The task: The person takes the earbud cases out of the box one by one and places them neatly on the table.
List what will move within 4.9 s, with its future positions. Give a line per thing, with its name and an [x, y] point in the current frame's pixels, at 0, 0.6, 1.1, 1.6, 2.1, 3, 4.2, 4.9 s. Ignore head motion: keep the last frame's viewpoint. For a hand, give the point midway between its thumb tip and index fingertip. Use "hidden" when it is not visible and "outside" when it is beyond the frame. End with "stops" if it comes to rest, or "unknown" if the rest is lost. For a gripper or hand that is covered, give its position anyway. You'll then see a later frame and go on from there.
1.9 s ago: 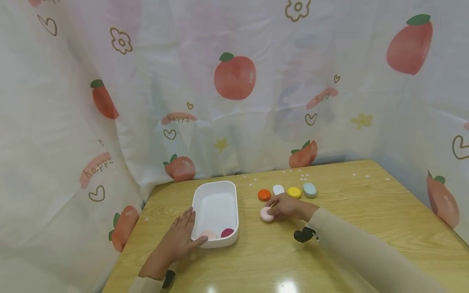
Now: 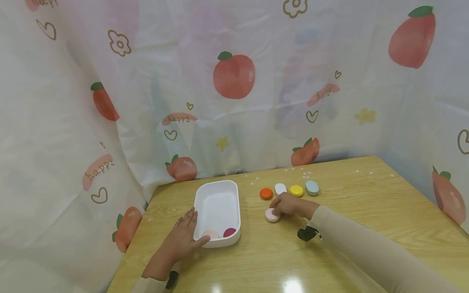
right hand: [280, 211] [278, 206] [266, 202] [249, 203] [236, 209] [222, 222] [214, 234] [216, 236]

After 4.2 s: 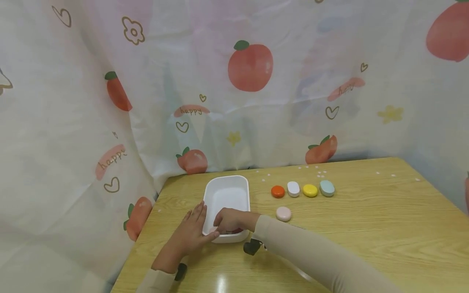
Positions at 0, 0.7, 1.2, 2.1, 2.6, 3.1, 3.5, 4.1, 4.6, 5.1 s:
oval pale pink earbud case: hidden [216, 229] [220, 225] [223, 222] [228, 220] [233, 216] [238, 217] [251, 216] [265, 214] [280, 214]
right hand: [223, 230] [224, 232] [225, 224] [228, 221] [233, 219] [238, 214] [242, 214] [255, 213] [269, 213] [283, 212]

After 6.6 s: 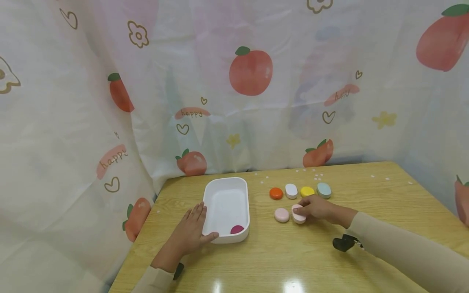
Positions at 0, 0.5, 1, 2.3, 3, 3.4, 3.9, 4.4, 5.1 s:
right hand: [302, 211] [303, 211] [303, 211] [304, 209] [290, 199] [274, 197] [255, 200] [241, 204] [230, 216]

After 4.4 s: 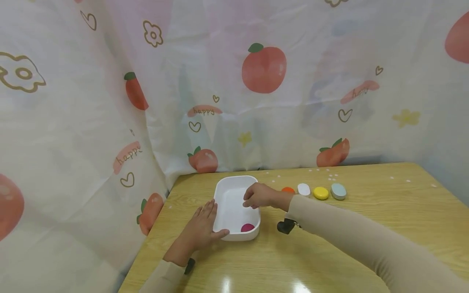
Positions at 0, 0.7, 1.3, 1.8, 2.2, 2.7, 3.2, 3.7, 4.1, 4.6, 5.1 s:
round magenta earbud case: [248, 228] [248, 228] [243, 228] [234, 228] [232, 227] [229, 226] [232, 224] [237, 222] [240, 220] [250, 216] [263, 214]
right hand: [252, 203] [240, 215] [240, 226] [241, 230] [240, 230] [236, 229] [237, 222] [244, 219] [246, 216] [256, 213] [270, 209]

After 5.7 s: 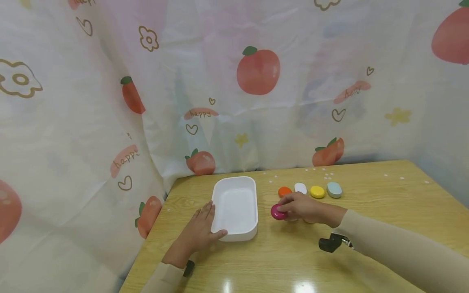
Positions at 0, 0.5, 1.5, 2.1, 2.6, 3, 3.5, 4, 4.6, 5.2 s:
round magenta earbud case: [278, 212] [290, 211] [313, 208] [322, 211] [327, 211] stops
right hand: [284, 207] [295, 206] [319, 203] [328, 206] [333, 206] [333, 208] stops

